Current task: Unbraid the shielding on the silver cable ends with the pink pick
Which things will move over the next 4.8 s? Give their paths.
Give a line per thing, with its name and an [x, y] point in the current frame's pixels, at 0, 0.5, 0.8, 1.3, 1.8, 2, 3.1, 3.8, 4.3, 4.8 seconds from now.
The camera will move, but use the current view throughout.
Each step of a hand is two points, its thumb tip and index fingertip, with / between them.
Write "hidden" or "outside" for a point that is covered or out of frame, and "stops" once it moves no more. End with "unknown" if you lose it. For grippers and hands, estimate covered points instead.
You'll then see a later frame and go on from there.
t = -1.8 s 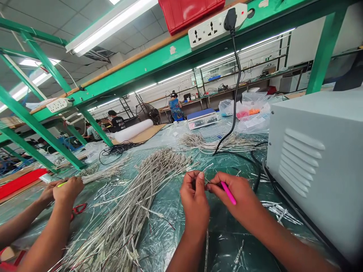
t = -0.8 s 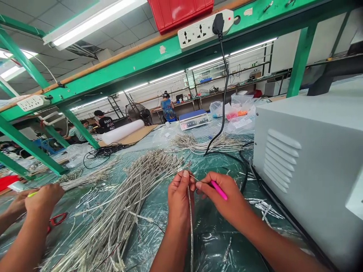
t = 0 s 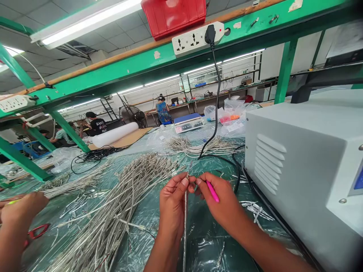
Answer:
pink pick: [213, 191] [211, 197] [226, 181] [222, 179] [235, 198] [234, 197] [232, 195] [232, 193] [228, 190] [239, 190]
left hand: [189, 179]/[188, 174] [183, 176]/[187, 175] [191, 178]/[196, 178] [200, 182]/[206, 187] [189, 178]/[197, 175] [189, 177]/[197, 175] [191, 177]/[198, 177] [190, 178]/[198, 180] [190, 180]/[196, 179] [188, 177]/[194, 175]
right hand: [196, 178]/[195, 189] [189, 187]/[193, 197] [207, 167]/[203, 167] [201, 174]/[200, 167] [214, 176]/[203, 184] [212, 177]/[202, 186] [210, 175]/[201, 187] [210, 173]/[199, 186] [208, 171]/[197, 182] [225, 169]/[208, 178]

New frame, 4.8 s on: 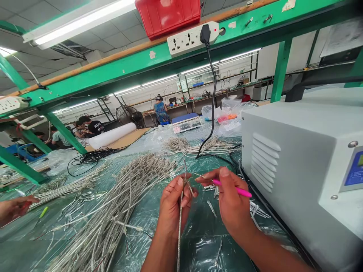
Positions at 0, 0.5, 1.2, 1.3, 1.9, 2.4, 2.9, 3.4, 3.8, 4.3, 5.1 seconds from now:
pink pick: [234, 189] [228, 193] [228, 194] [227, 194] [226, 193] [223, 184] [218, 182] [219, 179] [223, 178] [214, 185] [209, 187]
silver braided cable: [180, 223] [180, 223] [180, 222] [180, 222] [181, 222] [178, 225] [177, 226] [186, 228] [186, 234] [186, 229] [184, 229]
left hand: [184, 178]/[190, 175] [184, 177]/[192, 175] [184, 177]/[192, 176] [184, 178]/[192, 176] [187, 179]/[196, 179] [193, 185]/[193, 183] [190, 182]/[191, 183] [194, 181]/[187, 177] [194, 181]/[187, 180] [191, 179]/[189, 180] [184, 178]/[184, 181]
right hand: [220, 168]/[204, 178] [208, 175]/[195, 183] [208, 174]/[195, 182] [207, 174]/[194, 182] [205, 175]/[194, 182] [205, 168]/[198, 164] [195, 177]/[197, 165] [196, 175]/[200, 163] [204, 169]/[206, 159] [195, 175]/[194, 170] [189, 189]/[188, 179]

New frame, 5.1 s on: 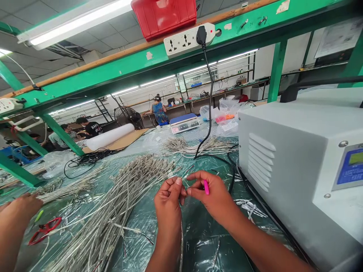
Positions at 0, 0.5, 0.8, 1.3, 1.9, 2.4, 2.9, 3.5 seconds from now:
pink pick: [206, 187] [205, 190] [205, 191] [203, 193] [201, 197] [202, 195] [201, 189] [204, 192]
silver braided cable: [182, 230] [184, 234] [183, 234] [182, 235] [182, 235] [182, 235] [152, 193] [78, 216]
left hand: [181, 178]/[182, 182] [184, 179]/[183, 182] [183, 179]/[182, 181] [182, 178]/[180, 181] [181, 178]/[180, 180] [180, 178]/[180, 181] [148, 206]/[144, 179] outside
right hand: [187, 190]/[186, 180] [188, 190]/[183, 186] [188, 193]/[184, 187] [185, 189]/[187, 198] [188, 192]/[189, 200] [191, 192]/[192, 198] [196, 187]/[195, 190] [193, 191]/[198, 196]

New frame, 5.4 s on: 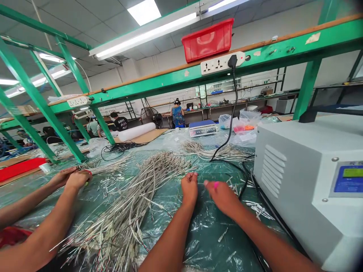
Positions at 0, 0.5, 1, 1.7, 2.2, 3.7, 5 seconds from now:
pink pick: [216, 185] [210, 186] [221, 180] [210, 187] [210, 188] hidden hidden
left hand: [195, 172]/[196, 178] [197, 173]/[198, 181] [196, 172]/[198, 179] [197, 173]/[198, 180] [204, 164]/[201, 160] [220, 199]/[215, 200] [201, 170]/[202, 167]
right hand: [206, 179]/[212, 195] [202, 181]/[211, 196] [205, 179]/[210, 195] [203, 193]/[209, 196] [207, 197]/[208, 196] unknown

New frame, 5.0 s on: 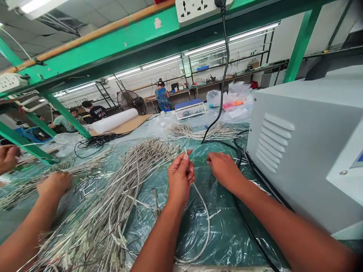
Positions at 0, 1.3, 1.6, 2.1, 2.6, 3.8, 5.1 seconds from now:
pink pick: hidden [243, 162] [239, 161] [230, 170] [231, 166] [219, 161] [239, 167]
silver braided cable: [208, 234] [218, 231] [218, 230] [217, 230] [218, 230] stops
left hand: [190, 155]/[192, 151] [201, 159]/[201, 154] [202, 159]/[202, 155] [202, 159]/[202, 155] [205, 160]/[204, 156] [209, 162]/[193, 148] [205, 161]/[197, 151]
right hand: [210, 161]/[209, 163] [228, 147]/[207, 155] [218, 147]/[211, 157] [212, 155]/[211, 174] [216, 150]/[207, 164] [204, 156]/[201, 157] [222, 150]/[213, 167]

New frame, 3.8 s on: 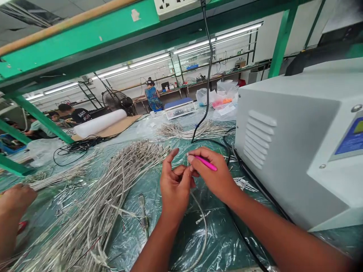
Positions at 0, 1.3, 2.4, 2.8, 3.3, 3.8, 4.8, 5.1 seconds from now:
pink pick: [205, 162] [224, 168] [221, 168] [219, 168] [217, 164] [210, 163] [217, 162] [219, 173]
left hand: [195, 164]/[179, 150] [191, 163]/[183, 153] [192, 164]/[185, 155] [191, 165]/[193, 159] [186, 161]/[186, 159] [193, 165]/[193, 169] [185, 162]/[188, 166] [183, 161]/[184, 165]
right hand: [190, 158]/[187, 159] [206, 152]/[199, 169] [202, 153]/[197, 168] [200, 153]/[198, 169] [198, 150]/[194, 157] [193, 155]/[189, 160] [198, 149]/[195, 159] [201, 157]/[190, 170]

